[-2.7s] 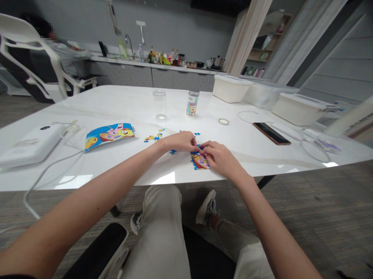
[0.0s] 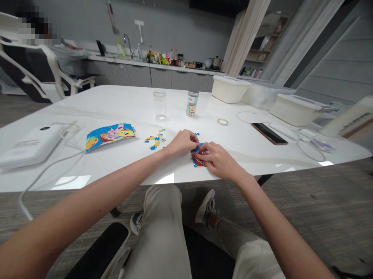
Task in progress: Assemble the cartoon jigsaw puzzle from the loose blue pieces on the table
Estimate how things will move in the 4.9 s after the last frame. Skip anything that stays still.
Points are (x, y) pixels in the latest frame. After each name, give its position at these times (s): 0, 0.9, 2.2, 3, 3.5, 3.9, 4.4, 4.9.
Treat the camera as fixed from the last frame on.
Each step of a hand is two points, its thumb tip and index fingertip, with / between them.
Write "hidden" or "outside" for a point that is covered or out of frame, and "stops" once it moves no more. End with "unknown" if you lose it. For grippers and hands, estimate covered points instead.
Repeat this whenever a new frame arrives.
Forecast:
small blue jigsaw piece: (198, 145) (192, 136) hidden hidden hidden hidden hidden hidden
left hand: (196, 145)/(199, 147) (192, 132)/(194, 132) (186, 149)/(190, 152) (184, 149)/(187, 148) (184, 152)/(186, 149) (190, 145)/(191, 146) (191, 148)/(194, 149) (186, 142)/(188, 144)
right hand: (205, 158)/(192, 158) (205, 160)/(191, 159) (209, 155)/(197, 152) stops

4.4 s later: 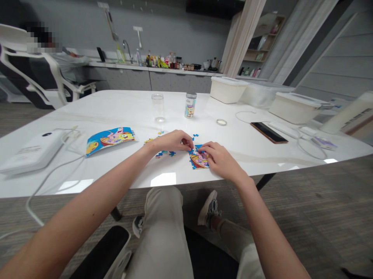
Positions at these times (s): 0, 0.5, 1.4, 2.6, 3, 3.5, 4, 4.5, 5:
small blue jigsaw piece: hidden hidden (184, 142) (186, 136) (192, 145) (191, 150) stops
left hand: (190, 150)/(193, 150) (184, 144)/(187, 146) (182, 141)/(181, 140) (188, 140)/(185, 138) (187, 157)/(189, 156) stops
right hand: (208, 156)/(197, 153) (208, 156)/(197, 153) (212, 154)/(201, 147) (188, 138)/(187, 136) (194, 147)/(191, 148) (195, 149)/(191, 150) (195, 150)/(193, 150) (194, 151)/(193, 150) (195, 154)/(193, 151)

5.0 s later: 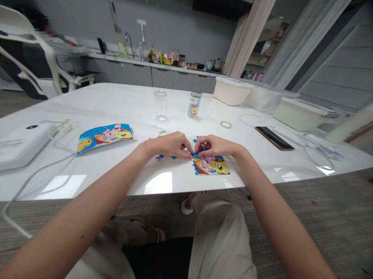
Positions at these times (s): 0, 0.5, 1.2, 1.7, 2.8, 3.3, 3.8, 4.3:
small blue jigsaw piece: (195, 154) (196, 154) (195, 147) (196, 144) (195, 142) (195, 141) (173, 131) (149, 129)
left hand: (191, 157)/(193, 156) (191, 157)/(193, 155) (191, 157)/(193, 156) (191, 158)/(194, 155) (195, 148)/(191, 152) (193, 141)/(190, 146) (170, 133)/(169, 136) (149, 129)/(147, 132)
right hand: (199, 158)/(196, 154) (199, 154)/(195, 153) (198, 149)/(195, 148) (198, 148)/(197, 147) (196, 145)/(197, 142) (198, 137)/(197, 137) (206, 129)/(205, 130) (206, 132)/(203, 133)

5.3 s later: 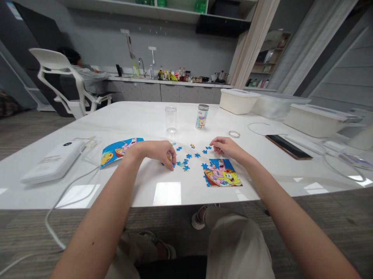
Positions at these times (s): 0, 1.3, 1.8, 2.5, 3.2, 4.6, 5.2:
blue and pink jigsaw piece: (174, 167) (202, 152) (202, 152) (206, 155) (206, 163) (205, 164) (209, 158)
left hand: (172, 171)/(172, 166) (206, 157)/(200, 155) (205, 150)/(200, 151) (203, 175)/(209, 173) (204, 175)/(209, 173) (201, 172)/(205, 168) (201, 173)/(205, 173)
right hand: (213, 145)/(210, 146) (204, 154)/(203, 151) (205, 154)/(204, 151) (208, 158)/(206, 155) (209, 164)/(207, 164) (208, 166)/(206, 163) (208, 157)/(202, 158)

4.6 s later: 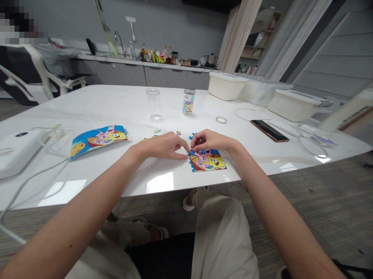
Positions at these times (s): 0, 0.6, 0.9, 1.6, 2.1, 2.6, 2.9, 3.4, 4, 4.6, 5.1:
blue and pink jigsaw piece: (192, 151) (195, 144) (194, 145) (194, 148) (194, 152) stops
left hand: (186, 158)/(191, 155) (187, 159)/(190, 159) (188, 160)/(194, 158) (188, 159)/(190, 159) (187, 159)/(191, 159) (187, 159)/(192, 159) (187, 159)/(192, 159) (187, 159)/(192, 159) (187, 159)/(191, 159) (187, 155)/(190, 152) (179, 143)/(182, 141)
right hand: (194, 152)/(192, 150) (194, 143)/(188, 144) (194, 144)/(192, 142) (194, 148)/(194, 147) (194, 152)/(193, 152) (194, 152)/(194, 152) (194, 152)/(194, 151) (194, 152)/(193, 151) (195, 148)/(193, 148) (197, 142)/(193, 143) (200, 136)/(195, 138)

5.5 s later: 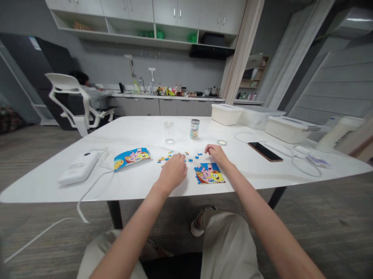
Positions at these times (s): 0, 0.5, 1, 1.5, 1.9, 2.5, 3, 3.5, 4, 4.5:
small blue jigsaw piece: hidden hidden hidden (205, 153) (205, 154) (199, 161) (199, 165) stops
left hand: (184, 163)/(185, 161) (190, 178)/(189, 171) (189, 177)/(187, 170) (185, 174)/(187, 171) (186, 175)/(188, 173) (195, 180)/(200, 174) (197, 181)/(202, 175) stops
right hand: (209, 150)/(206, 154) (213, 150)/(209, 154) (211, 150)/(207, 154) (209, 150)/(205, 154) (209, 151)/(204, 155) (203, 161)/(197, 163) (203, 163)/(199, 166) stops

